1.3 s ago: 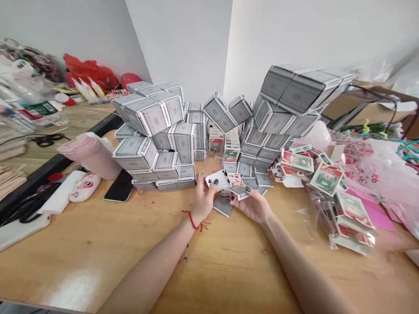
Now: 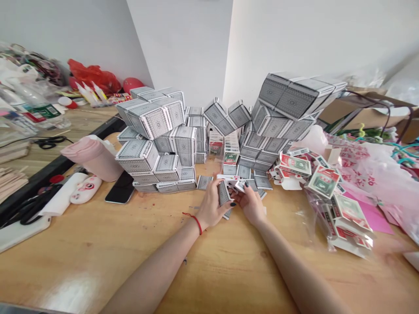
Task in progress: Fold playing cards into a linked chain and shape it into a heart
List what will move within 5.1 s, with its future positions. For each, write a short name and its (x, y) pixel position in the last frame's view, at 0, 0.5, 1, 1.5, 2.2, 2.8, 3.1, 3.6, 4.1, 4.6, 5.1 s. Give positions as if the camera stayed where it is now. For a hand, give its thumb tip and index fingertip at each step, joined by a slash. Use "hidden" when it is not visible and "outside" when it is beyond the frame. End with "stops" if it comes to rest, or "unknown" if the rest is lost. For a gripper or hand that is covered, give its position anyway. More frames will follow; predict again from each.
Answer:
folded gray-backed playing card: (239, 186) (234, 194) (232, 194) (233, 194) (232, 194) (232, 193) (232, 193) (232, 194) hidden hidden hidden
left hand: (234, 204)/(224, 182) (234, 205)/(230, 182) (230, 203)/(231, 181) (235, 207)/(232, 182) (233, 204)/(231, 184) (233, 203)/(231, 184) (232, 203)/(231, 184) (232, 203)/(231, 184) (232, 204)/(232, 183) (229, 204)/(232, 183) (227, 201)/(236, 184)
right hand: (245, 185)/(233, 186) (236, 192)/(228, 187) stops

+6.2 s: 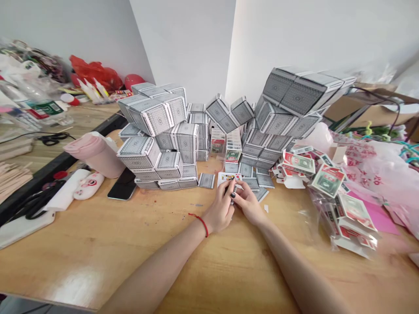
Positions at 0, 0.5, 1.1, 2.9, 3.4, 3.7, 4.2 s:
black-suit playing card: (232, 191) (233, 194) (232, 195) (238, 188) (235, 191) (236, 191) (240, 193)
folded gray-backed playing card: hidden hidden hidden (244, 191) (239, 193) (239, 193) (233, 187)
left hand: (230, 205)/(236, 181) (235, 207)/(238, 183) (236, 204)/(236, 183) (230, 194)/(230, 177) (235, 197)/(239, 187) (237, 200)/(240, 187) (235, 200)/(233, 181)
right hand: (233, 194)/(232, 183) (238, 193)/(235, 185) (237, 195)/(233, 184) (233, 199)/(240, 180) (232, 201)/(236, 185) (233, 200)/(237, 183) (231, 198)/(240, 180)

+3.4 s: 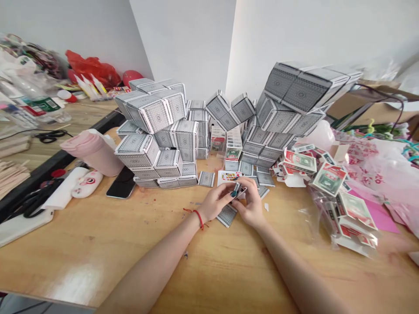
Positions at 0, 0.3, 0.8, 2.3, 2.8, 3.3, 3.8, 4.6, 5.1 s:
folded gray-backed playing card: (240, 192) (239, 191) (234, 186) (233, 186) stops
left hand: (236, 195)/(240, 186) (237, 199)/(240, 185) (235, 199)/(234, 179) (232, 196)/(232, 177) (226, 195)/(232, 178) (226, 196)/(233, 179) (226, 197)/(234, 180) (223, 196)/(231, 180) (223, 195)/(230, 178)
right hand: (233, 199)/(237, 183) (233, 199)/(237, 182) (232, 197)/(241, 178) (242, 185)/(235, 176) (240, 186)/(234, 183) (237, 188)/(235, 194) (236, 188)/(236, 195) (236, 190)/(232, 188) (235, 189)/(233, 189)

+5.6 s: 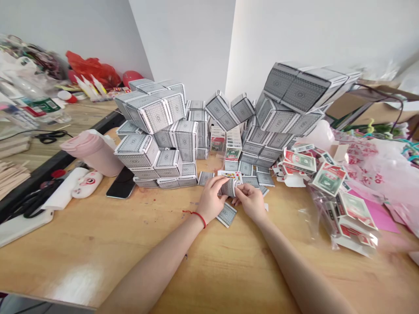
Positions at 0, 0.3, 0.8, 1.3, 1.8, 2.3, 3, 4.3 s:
left hand: (222, 196)/(230, 180) (224, 196)/(230, 181) (230, 199)/(234, 181) (232, 196)/(230, 178) (234, 199)/(232, 181) (232, 197)/(231, 181) (223, 187)/(225, 184) (226, 187)/(228, 187)

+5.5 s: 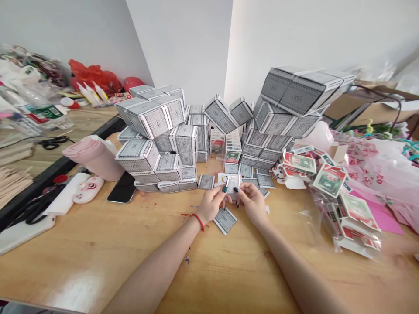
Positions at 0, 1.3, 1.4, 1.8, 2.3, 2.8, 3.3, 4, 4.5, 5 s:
black-suit playing card: (232, 186) (233, 191) (233, 192) (232, 189) (226, 190) (227, 189) (226, 192) stops
folded gray-backed playing card: (232, 186) (233, 191) (233, 192) (232, 189) (226, 190) (227, 189) (226, 192) stops
left hand: (227, 191)/(233, 192) (234, 205)/(233, 182) (233, 205)/(233, 181) (233, 200)/(228, 180) (225, 193)/(224, 178) (225, 191)/(226, 176) (227, 193)/(225, 180) (231, 192)/(223, 187) (233, 196)/(229, 193) (227, 191)/(228, 195)
right hand: (238, 189)/(240, 189) (237, 198)/(234, 179) (237, 200)/(236, 179) (238, 199)/(238, 180) (230, 203)/(232, 187) (230, 203)/(231, 187) (228, 206)/(226, 190) (227, 206)/(226, 207) (228, 201)/(231, 211) (228, 199)/(226, 208)

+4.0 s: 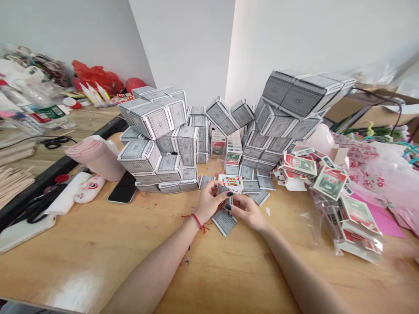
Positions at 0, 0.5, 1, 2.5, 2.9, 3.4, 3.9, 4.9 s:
folded gray-backed playing card: (226, 194) (227, 196) (226, 196) (227, 195) (227, 195) (232, 188) (232, 188) (217, 181)
left hand: (231, 194)/(224, 188) (233, 197)/(230, 194) (228, 193)/(229, 196) (221, 188)/(220, 198) (221, 188)/(218, 202) (226, 190)/(222, 202) (225, 191)/(226, 201) (215, 187)/(211, 194)
right hand: (228, 207)/(227, 209) (229, 202)/(231, 213) (229, 200)/(226, 210) (227, 202)/(232, 217) (228, 202)/(231, 214) (233, 196)/(237, 208) (235, 194)/(237, 206) (232, 196)/(236, 186)

